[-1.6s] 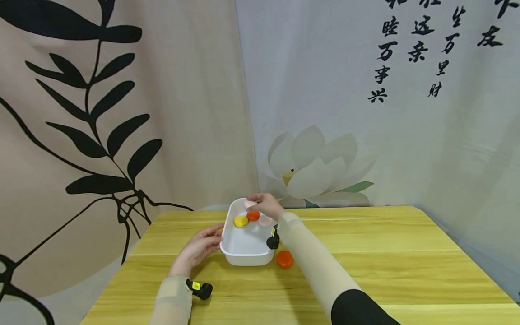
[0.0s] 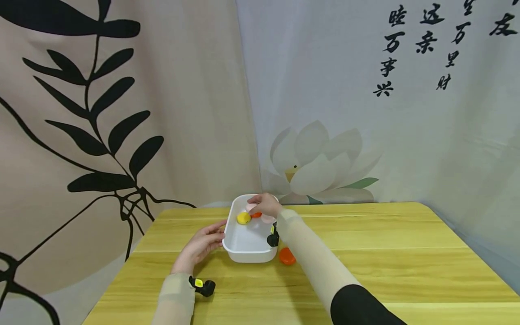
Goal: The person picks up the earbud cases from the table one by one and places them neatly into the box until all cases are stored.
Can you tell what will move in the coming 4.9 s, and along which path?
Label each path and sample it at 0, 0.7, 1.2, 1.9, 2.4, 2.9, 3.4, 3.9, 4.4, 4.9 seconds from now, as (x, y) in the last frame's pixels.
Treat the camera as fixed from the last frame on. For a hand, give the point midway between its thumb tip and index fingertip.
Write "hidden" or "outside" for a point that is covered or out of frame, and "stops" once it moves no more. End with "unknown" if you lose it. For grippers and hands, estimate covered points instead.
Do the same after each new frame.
pink earbud case: (251, 208) (250, 210) (255, 223) stops
right hand: (243, 208) (244, 211) (245, 210) (248, 195) (268, 187) (281, 202) (283, 219) (281, 224) stops

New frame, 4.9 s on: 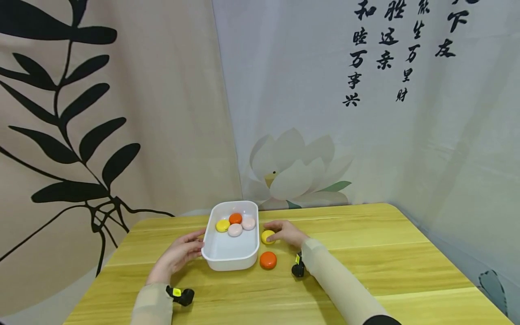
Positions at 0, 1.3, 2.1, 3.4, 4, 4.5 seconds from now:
yellow earbud case: (267, 237) (268, 236) (272, 222) (280, 209) (280, 204) (282, 203)
right hand: (260, 232) (260, 236) (263, 221) (271, 209) (272, 204) (274, 203)

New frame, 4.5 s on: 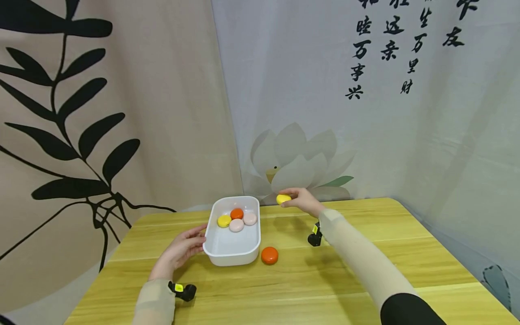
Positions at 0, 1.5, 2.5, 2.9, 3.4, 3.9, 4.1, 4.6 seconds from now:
yellow earbud case: (284, 199) (270, 193) (261, 191) (257, 190) (253, 190) (247, 192) (244, 193) (243, 196)
right hand: (275, 199) (262, 193) (252, 192) (249, 191) (245, 191) (238, 193) (236, 194) (234, 196)

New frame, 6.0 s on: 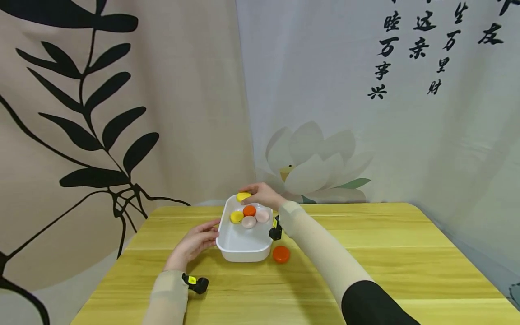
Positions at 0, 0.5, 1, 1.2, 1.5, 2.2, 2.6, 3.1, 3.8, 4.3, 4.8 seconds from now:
yellow earbud case: (244, 197) (241, 199) (240, 201) (238, 203) (236, 205) (234, 213) (234, 214) (234, 217) (232, 219) (235, 228) (235, 228)
right hand: (235, 198) (232, 201) (231, 202) (229, 203) (227, 205) (225, 212) (225, 214) (226, 217) (225, 220) (226, 220) (226, 216)

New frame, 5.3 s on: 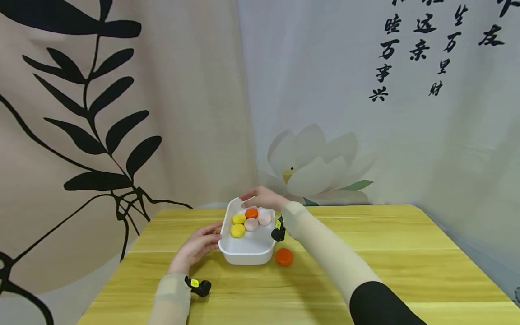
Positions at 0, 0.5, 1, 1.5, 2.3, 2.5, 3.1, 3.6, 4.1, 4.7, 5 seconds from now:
orange earbud case: (284, 257) (284, 257) (284, 257) (284, 257) (285, 257) (284, 256) (285, 257) (286, 254) (290, 245) (291, 232) (288, 229)
right hand: (237, 202) (261, 197) (279, 219) (281, 241) (278, 254) (277, 255) (277, 257) (278, 252) (281, 245) (282, 231) (281, 228)

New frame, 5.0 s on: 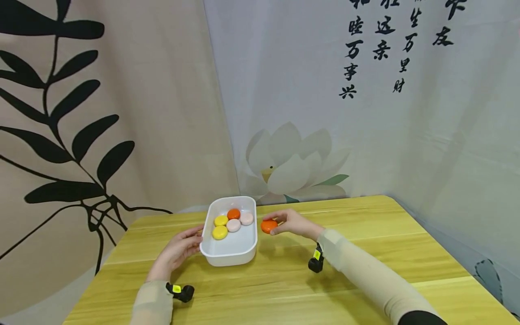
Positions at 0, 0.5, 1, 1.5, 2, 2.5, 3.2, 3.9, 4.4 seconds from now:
orange earbud case: (269, 227) (266, 219) (261, 212) (257, 208) (255, 206) (251, 202) (244, 201) (240, 200) (239, 200)
right hand: (262, 226) (258, 219) (253, 213) (250, 208) (249, 207) (244, 204) (237, 201) (233, 200) (232, 200)

